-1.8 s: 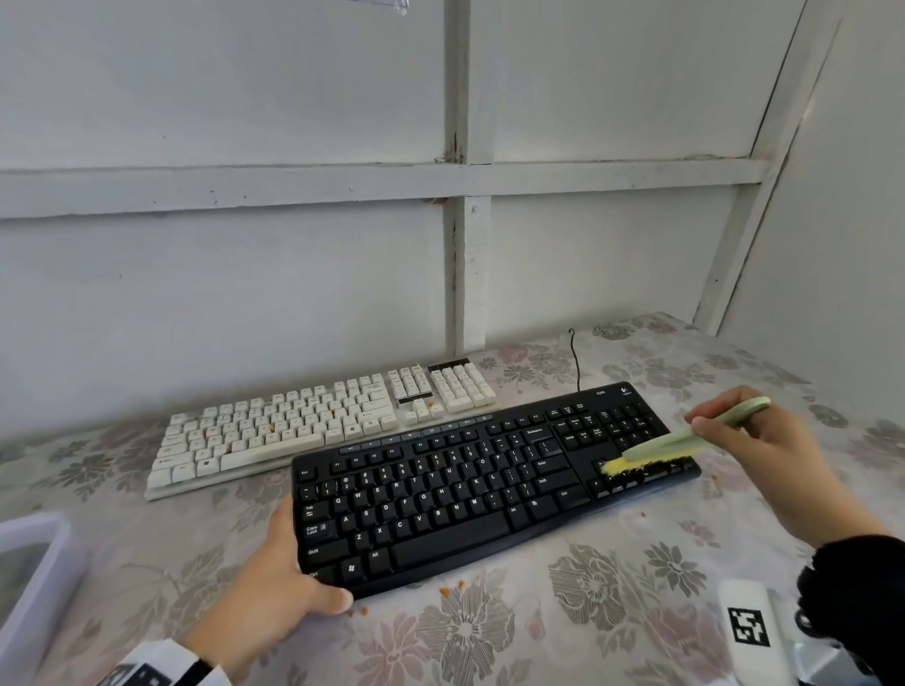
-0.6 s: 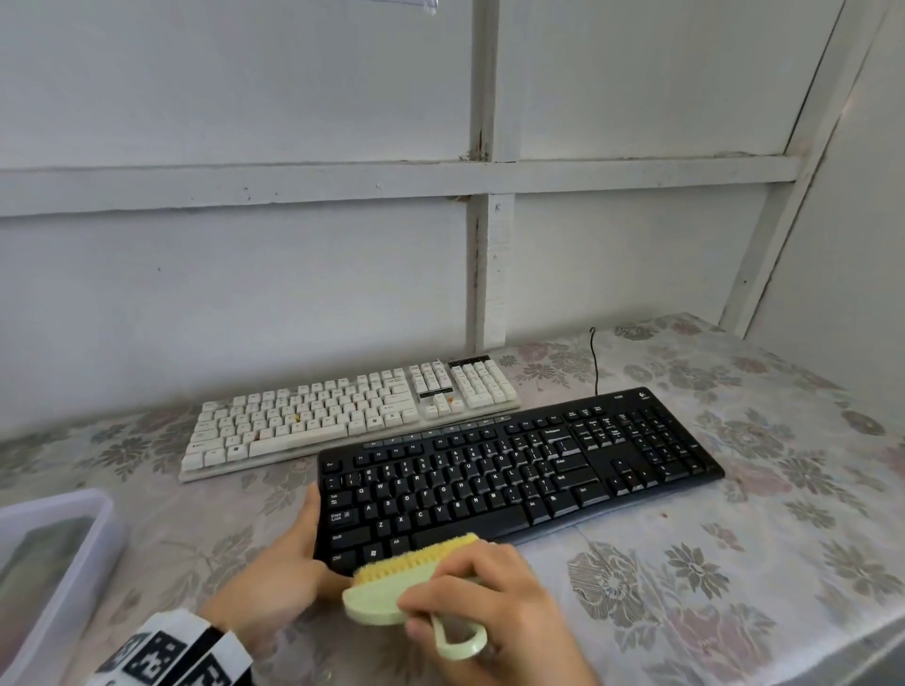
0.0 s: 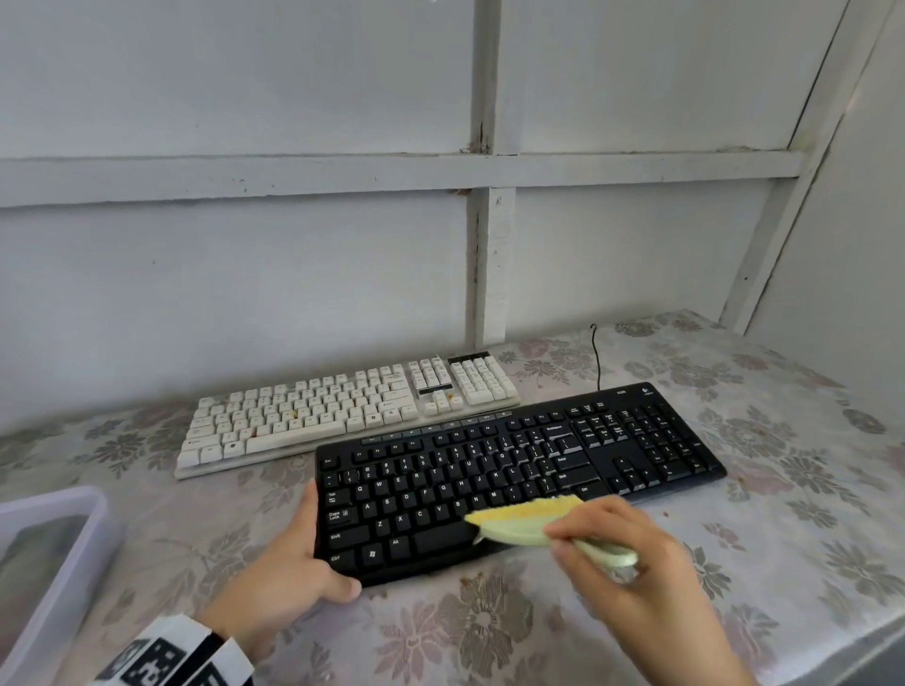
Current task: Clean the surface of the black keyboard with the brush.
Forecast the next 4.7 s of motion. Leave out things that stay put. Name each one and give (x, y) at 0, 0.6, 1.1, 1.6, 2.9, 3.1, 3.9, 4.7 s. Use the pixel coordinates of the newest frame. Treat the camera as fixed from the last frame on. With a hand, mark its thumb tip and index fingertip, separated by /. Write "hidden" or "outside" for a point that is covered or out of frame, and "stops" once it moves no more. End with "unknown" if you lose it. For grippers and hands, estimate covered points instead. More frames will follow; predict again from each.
green hand brush with yellow bristles: (534, 523) (587, 514) (638, 502) (680, 485) (739, 469) (671, 482) (659, 496) (510, 557)
black keyboard: (512, 474) (512, 476) (509, 477) (505, 478) (502, 482) (503, 481) (508, 480) (541, 473)
left hand: (351, 603)/(339, 470) (350, 602)/(334, 470) (349, 604)/(335, 468) (347, 602)/(355, 470) (346, 603)/(341, 492) (349, 599)/(358, 507) (377, 598)/(357, 499) outside/(61, 672)
right hand: (543, 553)/(542, 548) (603, 533)/(604, 541) (672, 521)/(669, 518) (719, 499)/(718, 495) (766, 491)/(770, 482) (706, 516)/(700, 502) (768, 561)/(671, 477) (578, 597)/(547, 497)

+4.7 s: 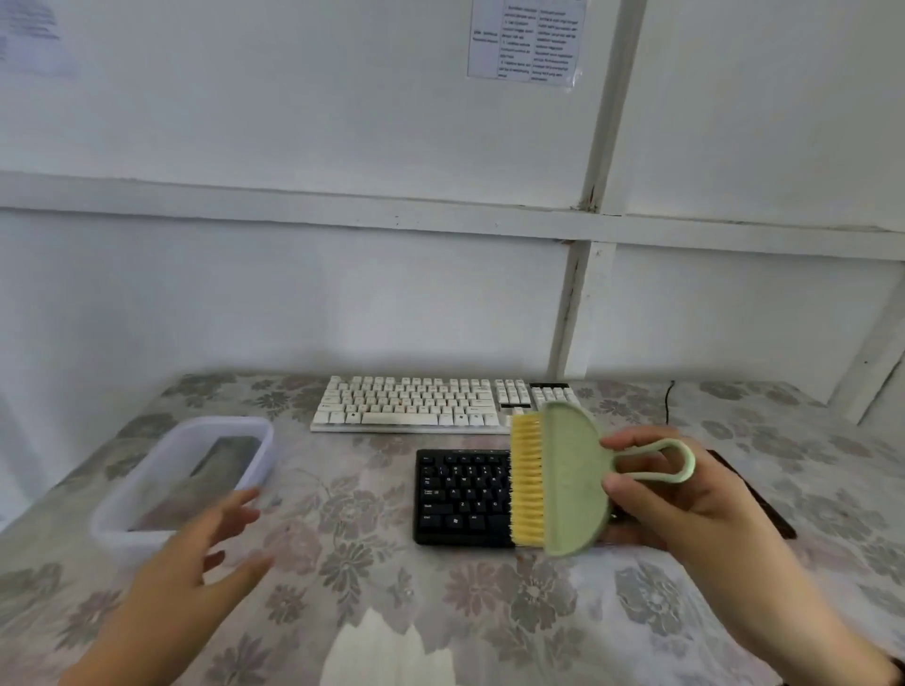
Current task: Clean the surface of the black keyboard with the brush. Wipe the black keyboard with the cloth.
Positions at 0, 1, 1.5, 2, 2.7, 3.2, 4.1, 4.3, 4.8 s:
green hand brush with yellow bristles: (570, 478) (170, 458) (194, 467) (158, 461) (190, 471) (196, 466) stops
grey cloth: (205, 481) (205, 481) (247, 529) (235, 521) (393, 435) (500, 466) (537, 500) (531, 493) (504, 502)
left hand: (277, 567)/(286, 500) (82, 497)/(76, 435) (126, 472)/(148, 436) (107, 459)/(118, 416) (148, 457)/(153, 420) (454, 435)/(448, 378) (501, 526)/(425, 450) (493, 528)/(429, 444) (485, 523)/(426, 438)
right hand: (610, 506)/(600, 464) (159, 486)/(130, 481) (234, 450)/(240, 449) (220, 459)/(224, 437) (372, 376)/(376, 366) (494, 390)/(499, 367) (518, 456)/(520, 449) (507, 440)/(510, 446) (489, 449)/(487, 453)

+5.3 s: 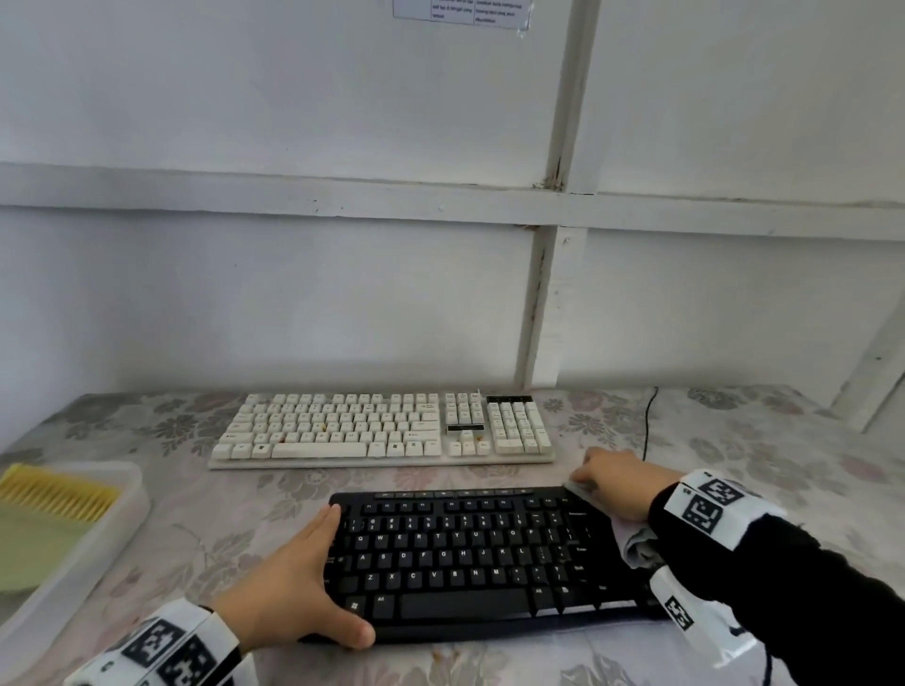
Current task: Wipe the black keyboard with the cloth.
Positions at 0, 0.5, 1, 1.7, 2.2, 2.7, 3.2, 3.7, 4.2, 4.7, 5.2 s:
grey cloth: (628, 535) (716, 525) (609, 503) (487, 551) (597, 526) (413, 563) (616, 551) (435, 544) (489, 547) (634, 560) (715, 536)
black keyboard: (537, 559) (531, 556) (539, 554) (553, 556) (545, 557) (561, 554) (534, 557) (542, 560) (541, 559) (525, 559) (525, 557)
left hand: (387, 642)/(343, 491) (385, 649)/(346, 493) (384, 648)/(344, 496) (373, 653)/(355, 506) (383, 649)/(368, 510) (374, 632)/(365, 517) (377, 651)/(344, 498) (381, 658)/(370, 507) (374, 631)/(347, 504) (381, 657)/(350, 510) (375, 671)/(356, 509)
right hand: (598, 487)/(597, 505) (675, 474)/(683, 486) (558, 446)/(584, 474) (470, 496)/(473, 514) (563, 475)/(576, 492) (391, 501)/(395, 517) (555, 487)/(577, 499) (401, 496)/(410, 505) (474, 490)/(473, 507) (590, 496)/(571, 509) (670, 466)/(696, 484)

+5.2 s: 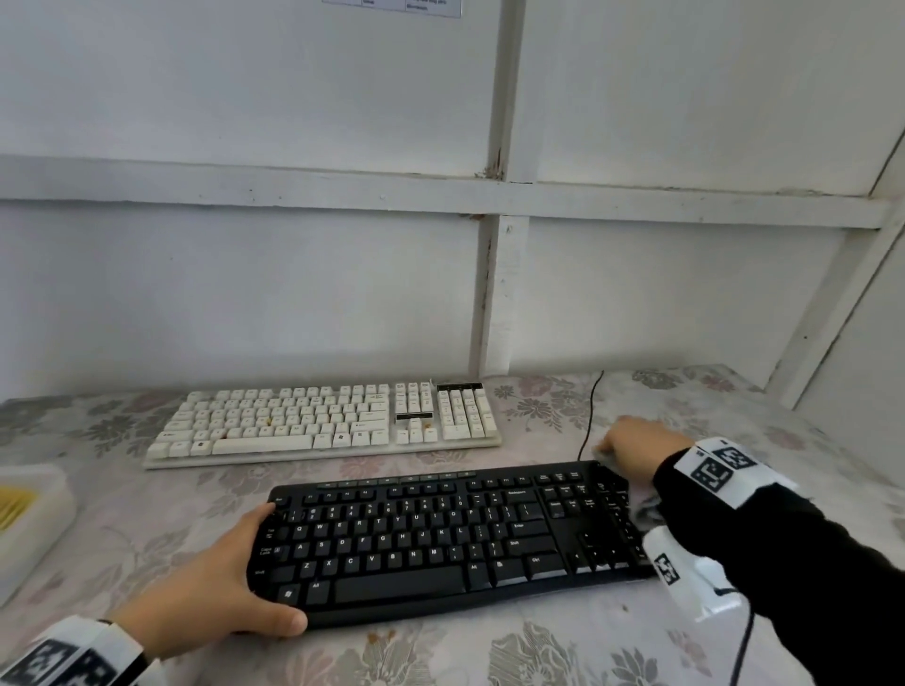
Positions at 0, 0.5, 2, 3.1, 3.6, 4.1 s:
grey cloth: (643, 505) (640, 527) (343, 576) (380, 572) (330, 568) (395, 575)
left hand: (296, 652)/(295, 500) (306, 641)/(290, 496) (294, 632)/(291, 497) (289, 638)/(293, 499) (286, 631)/(294, 494) (294, 634)/(287, 510)
right hand: (604, 442)/(625, 457) (618, 468)/(619, 484) (313, 509)/(307, 507) (360, 508)/(353, 518) (301, 502)/(303, 517) (381, 505)/(363, 516)

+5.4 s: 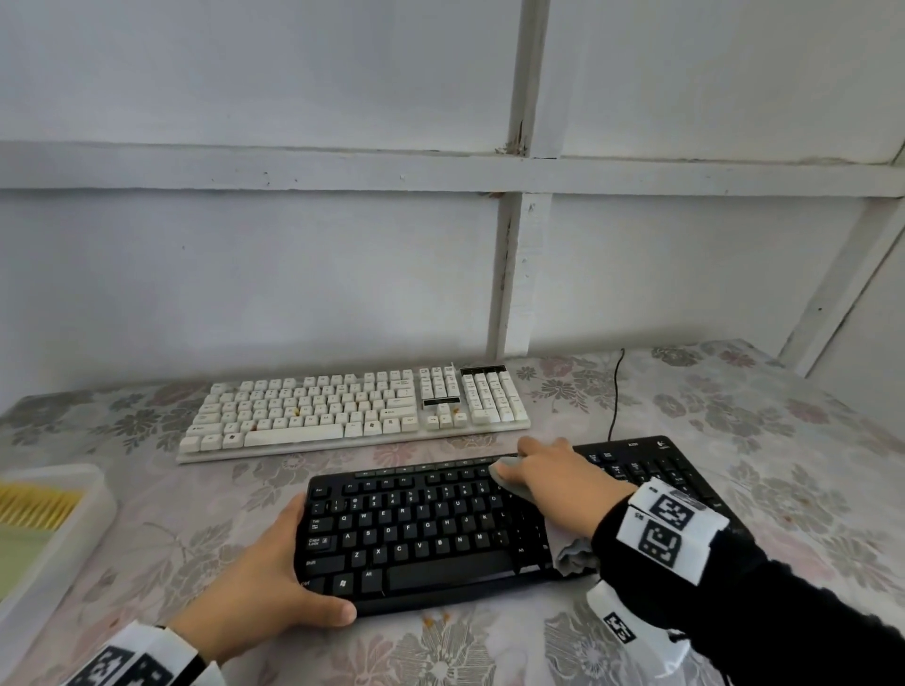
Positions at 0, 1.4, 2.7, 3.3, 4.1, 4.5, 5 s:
grey cloth: (566, 543) (581, 541) (706, 513) (621, 533) (716, 507) (638, 526) (614, 509)
right hand: (525, 476)/(515, 488) (528, 469)/(536, 486) (668, 445)/(681, 470) (570, 464)/(559, 462) (686, 447)/(696, 462) (578, 453)/(594, 471) (553, 444)/(550, 457)

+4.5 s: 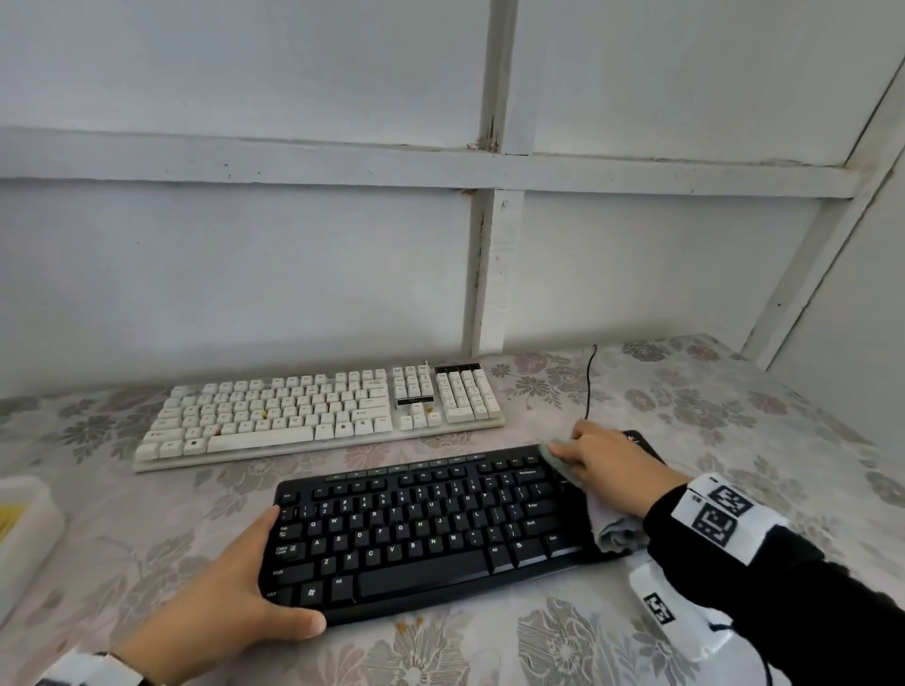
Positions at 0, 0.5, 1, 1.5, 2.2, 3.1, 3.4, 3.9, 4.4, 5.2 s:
grey cloth: (609, 521) (586, 505) (346, 585) (476, 558) (382, 583) (385, 584) (474, 552) (536, 550) (497, 535) (517, 523)
black keyboard: (478, 523) (478, 526) (493, 517) (491, 520) (492, 519) (495, 518) (490, 519) stops
left hand: (326, 647)/(321, 504) (328, 635)/(317, 503) (307, 632)/(296, 511) (312, 628)/(298, 509) (309, 628)/(296, 511) (309, 628)/(292, 511) (315, 630)/(294, 506) (315, 629)/(296, 506) (310, 656)/(297, 505) (313, 648)/(299, 506)
right hand: (551, 450)/(567, 468) (526, 441)/(524, 454) (304, 517)/(302, 530) (446, 487)/(439, 506) (355, 512)/(347, 535) (341, 512)/(350, 524) (414, 488)/(431, 505) (476, 486)/(472, 492) (422, 474)/(437, 489) (445, 465)/(462, 482)

